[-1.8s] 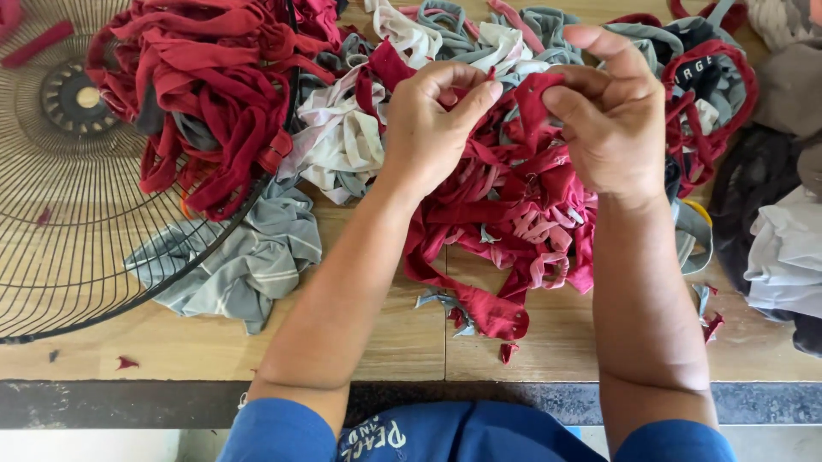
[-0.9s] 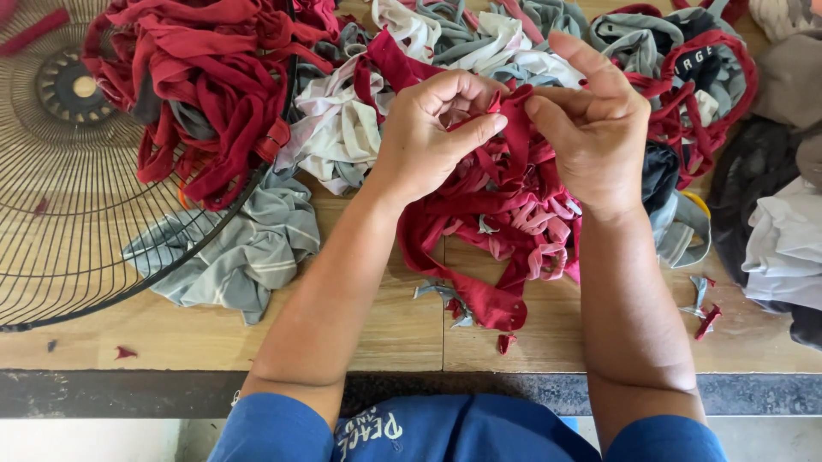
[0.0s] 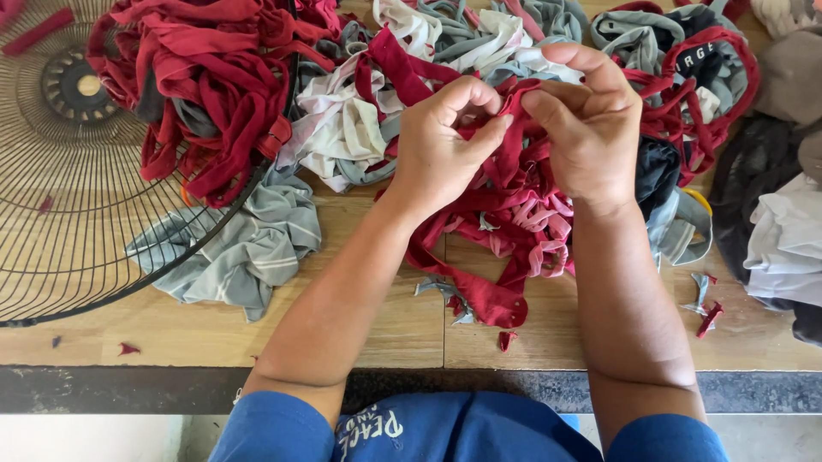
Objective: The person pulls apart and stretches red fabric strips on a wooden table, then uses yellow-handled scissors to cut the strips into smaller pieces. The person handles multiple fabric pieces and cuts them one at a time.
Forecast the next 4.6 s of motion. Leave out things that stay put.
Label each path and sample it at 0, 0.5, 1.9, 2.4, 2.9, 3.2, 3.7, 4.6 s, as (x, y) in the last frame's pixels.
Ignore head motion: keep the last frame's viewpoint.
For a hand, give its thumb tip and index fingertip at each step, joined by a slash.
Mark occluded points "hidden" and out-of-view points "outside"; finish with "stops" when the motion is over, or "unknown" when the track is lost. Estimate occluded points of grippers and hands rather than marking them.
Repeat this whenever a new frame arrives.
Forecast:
wide red fabric strip: (510, 139) (518, 144) (505, 167) (488, 161) (442, 151) (458, 144) (571, 205) (585, 210)
thin red fabric strip: (495, 109) (489, 79) (513, 104) (493, 137) (460, 101) (452, 91) (462, 101) (466, 87)
left hand: (506, 122)/(496, 114) (486, 97)/(491, 84) (498, 115)/(506, 103) (484, 133)/(488, 126) (427, 74)/(433, 67) (378, 47)/(393, 44) (280, 30)/outside (441, 88)/(476, 95)
right hand: (531, 105)/(551, 53) (534, 92)/(521, 80) (520, 114)/(520, 91) (501, 135)/(500, 125) (502, 145)/(504, 137) (523, 130)/(531, 111) (621, 102)/(632, 89) (554, 116)/(553, 105)

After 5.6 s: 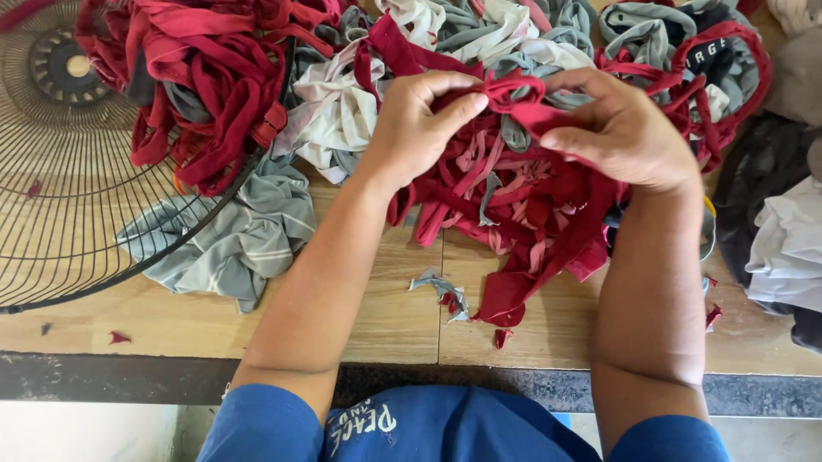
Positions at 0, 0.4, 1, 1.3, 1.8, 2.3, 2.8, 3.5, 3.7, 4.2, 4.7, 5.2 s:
wide red fabric strip: (584, 193) (624, 165) (608, 85) (619, 62) (633, 56) (635, 54) (637, 49) (633, 56) stops
thin red fabric strip: (482, 90) (494, 95) (399, 97) (407, 100) (468, 105) (462, 141) (489, 92) (487, 81) (486, 87) (485, 101) (480, 113) (498, 106)
left hand: (483, 104)/(488, 90) (480, 106)/(480, 101) (379, 41)/(403, 29) (394, 54)/(413, 52) (461, 98)/(468, 112) (482, 97)/(489, 88) (479, 102)/(488, 97) (497, 101)/(486, 81) (477, 100)/(481, 86) (467, 104)/(477, 117) (481, 111)/(473, 120) (487, 119)/(500, 107)
right hand: (552, 142)/(540, 89) (660, 78)/(651, 50) (654, 64)/(664, 70) (688, 47)/outside (501, 91)/(506, 77) (507, 88)/(508, 79) (539, 76)/(533, 66) (512, 95)/(528, 45) (503, 98)/(511, 48) (517, 104)/(544, 46) (495, 117)/(482, 108) (517, 96)/(514, 94)

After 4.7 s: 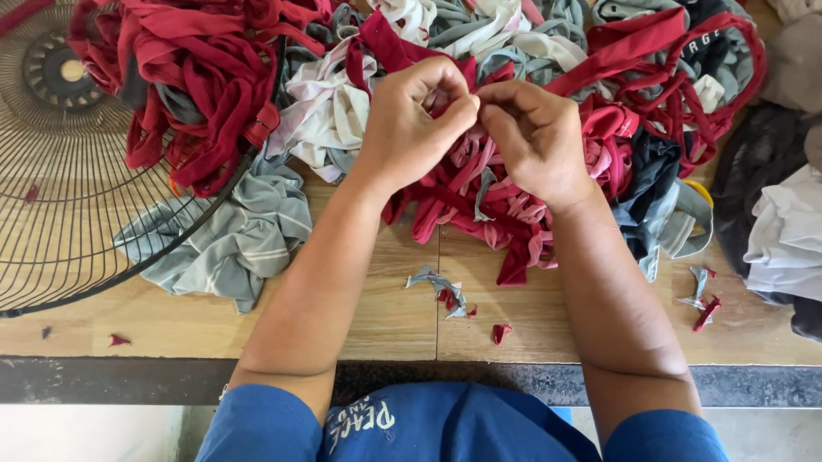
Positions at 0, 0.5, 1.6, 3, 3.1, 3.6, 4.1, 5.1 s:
wide red fabric strip: (619, 51) (623, 49) (623, 47) (630, 54) (633, 53) (557, 112) (512, 100) (490, 118)
thin red fabric strip: (473, 109) (490, 102) (488, 104) (488, 102) (504, 117) (477, 113) (412, 172) (419, 122)
left hand: (473, 107)/(465, 116) (480, 115)/(492, 102) (473, 121)/(478, 134) (473, 100)/(470, 105) (492, 120)/(491, 122) (457, 113)/(451, 118) (422, 81)/(396, 129) (479, 180)/(453, 195)
right hand: (488, 113)/(475, 103) (509, 91)/(507, 89) (504, 88)/(507, 81) (541, 59)/(545, 57) (560, 48)/(569, 61) (586, 53)/(603, 106) (566, 80)/(580, 127) (548, 58)/(551, 107)

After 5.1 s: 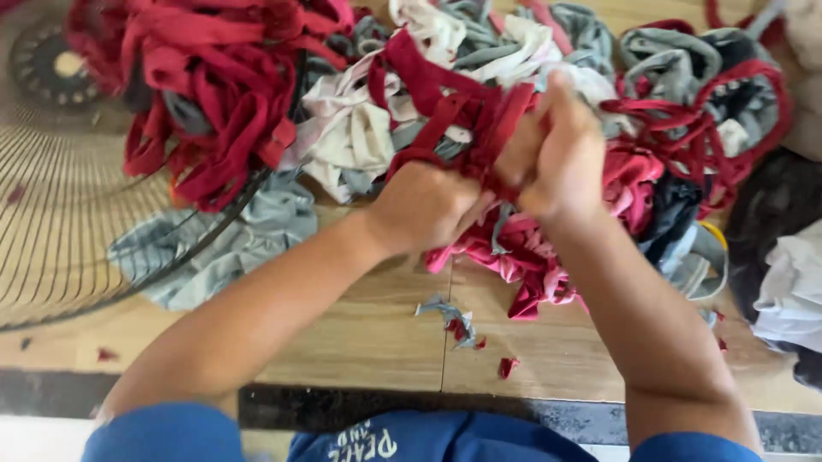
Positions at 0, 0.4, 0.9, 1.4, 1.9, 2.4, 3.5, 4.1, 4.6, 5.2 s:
wide red fabric strip: (501, 135) (514, 162) (497, 170) (553, 105) (617, 94) (559, 92) (596, 133) (605, 139) (593, 142) (542, 82)
thin red fabric strip: (430, 135) (430, 133) (411, 154) (440, 124) (416, 153) (407, 182) (438, 244) (425, 252) (420, 245) (406, 237)
left hand: (487, 196)/(459, 209) (493, 194)/(469, 198) (500, 232)/(475, 234) (448, 154)/(433, 162) (569, 140)/(564, 152) (439, 101)/(442, 105) (487, 192)/(447, 238) (479, 191)/(427, 227) (462, 175)/(417, 210) (499, 133)/(471, 34)
right hand: (562, 79)/(562, 128) (613, 49)/(597, 97) (551, 105)/(556, 163) (738, 2)/(700, 26) (706, 18)/(670, 57) (677, 101)/(671, 90) (788, 39)/(774, 41) outside/(802, 41) outside/(793, 59) (568, 93)/(549, 95)

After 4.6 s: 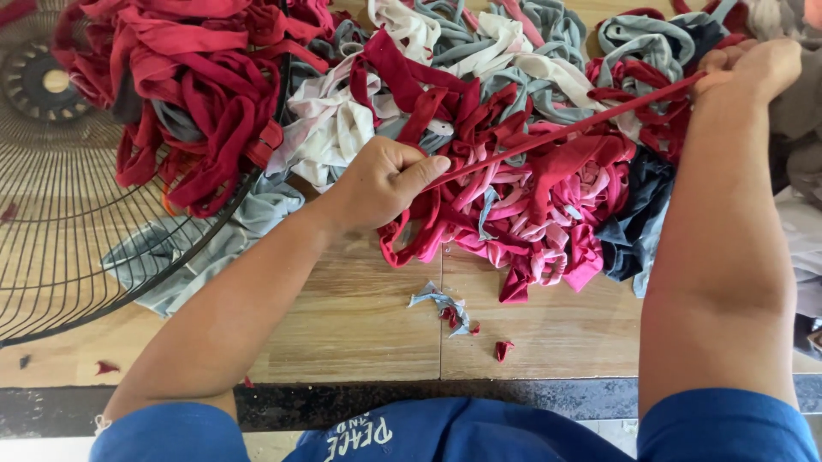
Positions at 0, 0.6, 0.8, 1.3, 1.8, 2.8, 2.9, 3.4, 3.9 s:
wide red fabric strip: (572, 128) (514, 69) (561, 69) (595, 50) (576, 111) (584, 137) (551, 125) (461, 95) (450, 73)
thin red fabric strip: (405, 237) (390, 230) (319, 150) (317, 152) (315, 166) (319, 176) (314, 178) outside outside
left hand: (441, 166)/(398, 203) (477, 122)/(440, 24) (513, 94)/(510, 89) (495, 87)/(479, 126) (507, 177)/(491, 191) (510, 188)/(508, 204) (499, 169)/(506, 184) outside outside
right hand: (789, 46)/(760, 38) (540, 79)/(522, 81) (600, 34)/(600, 25) (710, 9)/(700, 12) outside outside outside (512, 39)/(486, 73) (516, 77)/(529, 120)

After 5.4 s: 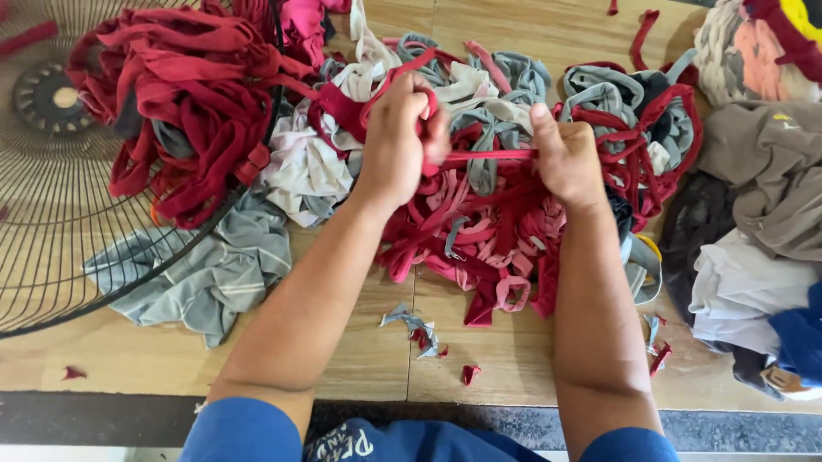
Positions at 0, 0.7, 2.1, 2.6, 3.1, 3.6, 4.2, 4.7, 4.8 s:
wide red fabric strip: (488, 155) (526, 155) (508, 98) (555, 172) (507, 98) (493, 111) (541, 146) (529, 179) (529, 177)
thin red fabric strip: (392, 80) (414, 94) stops
left hand: (422, 99)/(426, 112) (488, 208)/(467, 223) (349, 67)/(344, 93) (494, 204)/(462, 253) (469, 151)/(432, 83) (438, 121)/(443, 145) (485, 205)/(478, 207) (486, 241)/(474, 243) (483, 240)/(473, 243)
right hand: (540, 109)/(549, 163) (649, 59)/(623, 79) (618, 63)/(598, 72) (675, 92)/(664, 73) (568, 50)/(553, 88) (538, 115)/(533, 120) (623, 76)/(597, 80) (605, 89)/(602, 84) (602, 84)/(601, 83)

